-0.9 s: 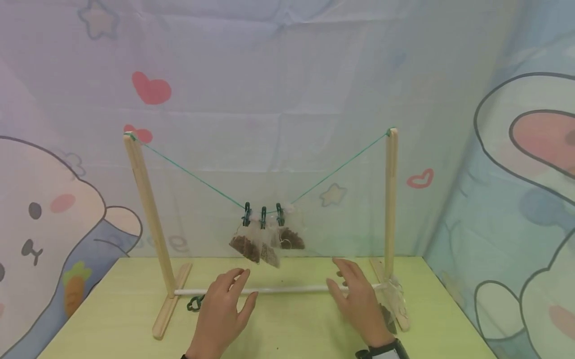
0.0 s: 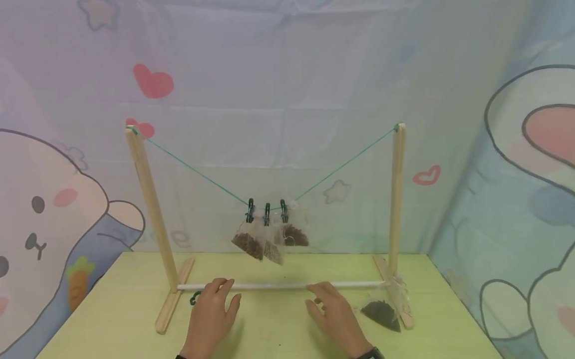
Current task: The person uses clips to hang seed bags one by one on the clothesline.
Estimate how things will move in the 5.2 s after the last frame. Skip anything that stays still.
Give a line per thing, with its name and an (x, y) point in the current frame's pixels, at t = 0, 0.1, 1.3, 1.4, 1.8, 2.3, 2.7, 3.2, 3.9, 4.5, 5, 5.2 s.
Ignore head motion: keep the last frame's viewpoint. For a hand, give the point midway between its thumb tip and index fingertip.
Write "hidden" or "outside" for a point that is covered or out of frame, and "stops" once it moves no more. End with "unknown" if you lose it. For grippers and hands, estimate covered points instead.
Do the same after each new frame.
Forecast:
dark green clip: (195, 298) hidden hidden hidden hidden (252, 301) (276, 301) (288, 301) (290, 296) (285, 299) stops
left hand: (249, 279) (242, 281) (223, 303) (222, 307) (229, 301) (261, 284) (281, 286) (293, 292) (295, 282) (293, 284) (291, 279) (291, 278)
right hand: (313, 285) (308, 284) (284, 291) (284, 292) (286, 290) (294, 283) (297, 289) (293, 296) (295, 289) (316, 282) (379, 267) (393, 271)

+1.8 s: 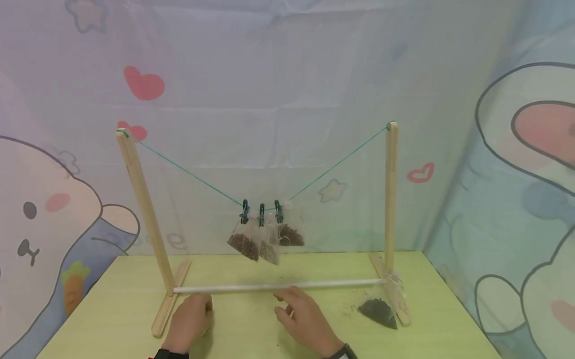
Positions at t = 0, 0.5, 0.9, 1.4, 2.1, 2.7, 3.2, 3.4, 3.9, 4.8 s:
dark green clip: hidden (248, 302) (272, 302) (284, 301) (286, 296) (280, 299) (278, 296) (278, 298) (279, 304) (283, 290)
left hand: (225, 302) (257, 285) (277, 286) (289, 292) (290, 281) (289, 284) (287, 279) (287, 279) (288, 283) (289, 270)
right hand: (282, 290) (290, 283) (293, 289) (289, 296) (291, 289) (312, 282) (375, 266) (389, 269) (393, 279) (381, 286)

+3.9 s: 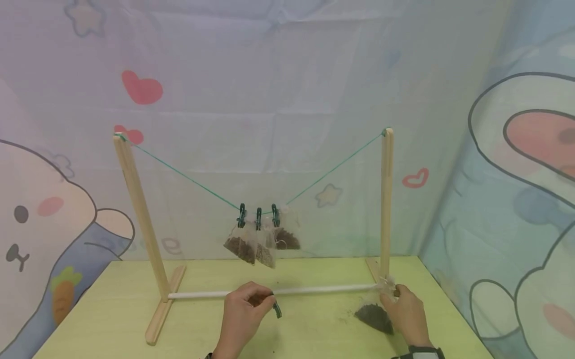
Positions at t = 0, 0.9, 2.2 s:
dark green clip: (276, 307) (279, 293) (285, 198)
mesh bag of black seeds: (374, 313) (369, 311) (322, 239)
left hand: (284, 286) (285, 273) (288, 193)
right hand: (388, 281) (376, 288) (332, 220)

